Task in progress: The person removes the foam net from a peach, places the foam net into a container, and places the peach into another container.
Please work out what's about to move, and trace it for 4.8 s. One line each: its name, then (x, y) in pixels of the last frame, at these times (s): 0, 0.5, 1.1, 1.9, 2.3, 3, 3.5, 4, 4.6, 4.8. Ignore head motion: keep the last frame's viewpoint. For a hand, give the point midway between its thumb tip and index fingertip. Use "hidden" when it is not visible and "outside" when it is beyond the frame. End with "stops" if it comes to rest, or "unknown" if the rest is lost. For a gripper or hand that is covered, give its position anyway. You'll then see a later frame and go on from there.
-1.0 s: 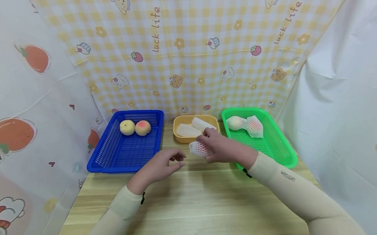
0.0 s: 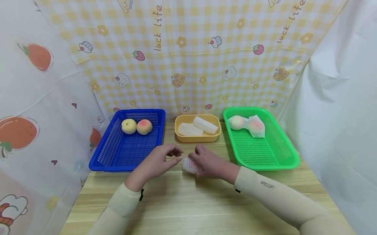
pink peach: (193, 165) (193, 167) (193, 165) (197, 164) (197, 163) (195, 164) (194, 165) (196, 155) (195, 157) (195, 158)
white foam net: (191, 166) (191, 167) (191, 166) (195, 164) (196, 164) (193, 165) (193, 165) (195, 156) (194, 158) (193, 159)
right hand: (191, 167) (190, 169) (190, 167) (198, 162) (196, 165) (193, 166) (192, 166) (195, 157) (193, 159) (192, 160)

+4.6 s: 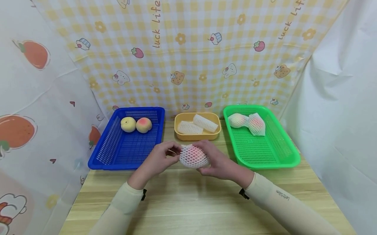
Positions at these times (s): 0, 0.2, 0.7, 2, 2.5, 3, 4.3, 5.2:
pink peach: (194, 156) (194, 157) (194, 157) (191, 154) (190, 154) (189, 155) (184, 153) (181, 149)

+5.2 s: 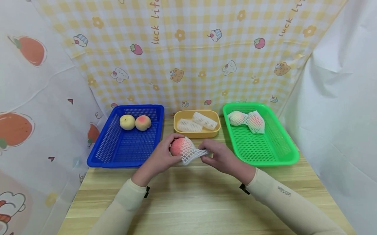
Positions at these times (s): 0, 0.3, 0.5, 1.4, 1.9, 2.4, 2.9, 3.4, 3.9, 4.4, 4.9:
pink peach: (180, 148) (179, 147) (178, 147) (176, 147) (176, 147) (175, 147) (173, 147) stops
white foam net: (191, 152) (191, 152) (193, 150) (189, 114) (185, 111) (185, 122) (187, 124) (188, 125) (188, 124) (193, 124) (193, 124)
left hand: (181, 148) (180, 147) (180, 147) (178, 146) (178, 146) (178, 146) (176, 146) stops
right hand: (198, 155) (200, 156) (202, 153) (197, 116) (191, 113) (190, 120) (193, 128) (194, 129) (193, 129) (194, 122) (197, 127)

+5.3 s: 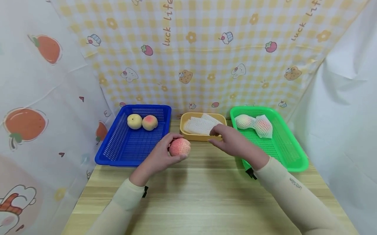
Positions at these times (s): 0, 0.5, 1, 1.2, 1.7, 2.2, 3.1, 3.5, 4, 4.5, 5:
pink peach: (180, 148) (181, 148) (180, 148) (173, 137) (149, 122) (135, 124) (134, 130) (134, 134) stops
left hand: (182, 147) (183, 148) (182, 146) (175, 137) (151, 120) (136, 123) (134, 129) (132, 131) (130, 131) (131, 129) (132, 123)
right hand: (208, 140) (212, 150) (212, 154) (211, 155) (212, 156) (212, 157) (213, 162) stops

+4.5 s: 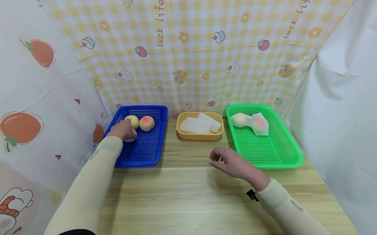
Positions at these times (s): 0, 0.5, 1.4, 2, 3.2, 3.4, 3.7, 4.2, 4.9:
left hand: (127, 130) (128, 124) (174, 139) (195, 166) stops
right hand: (208, 163) (208, 163) (209, 164) (209, 166) (226, 147) (235, 139) (251, 126) (257, 122) (256, 120)

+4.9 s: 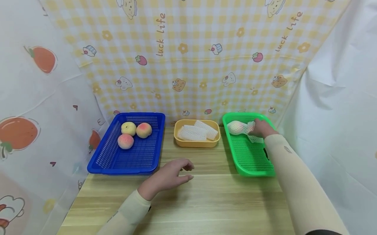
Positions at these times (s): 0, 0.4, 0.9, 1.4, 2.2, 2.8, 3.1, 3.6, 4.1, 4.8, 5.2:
peach wrapped in white foam net: (254, 131) (254, 131) (252, 130) (252, 130) (254, 127) (243, 128) (235, 131) (217, 143) (206, 152) (196, 166) (194, 169)
left hand: (191, 174) (191, 174) (189, 174) (190, 173) (189, 173) (189, 172) (189, 171) (188, 170) (185, 168) stops
right hand: (251, 127) (251, 131) (250, 131) (252, 132) (252, 127) (241, 129) (233, 133) (215, 146) (204, 157) (195, 171) (193, 173)

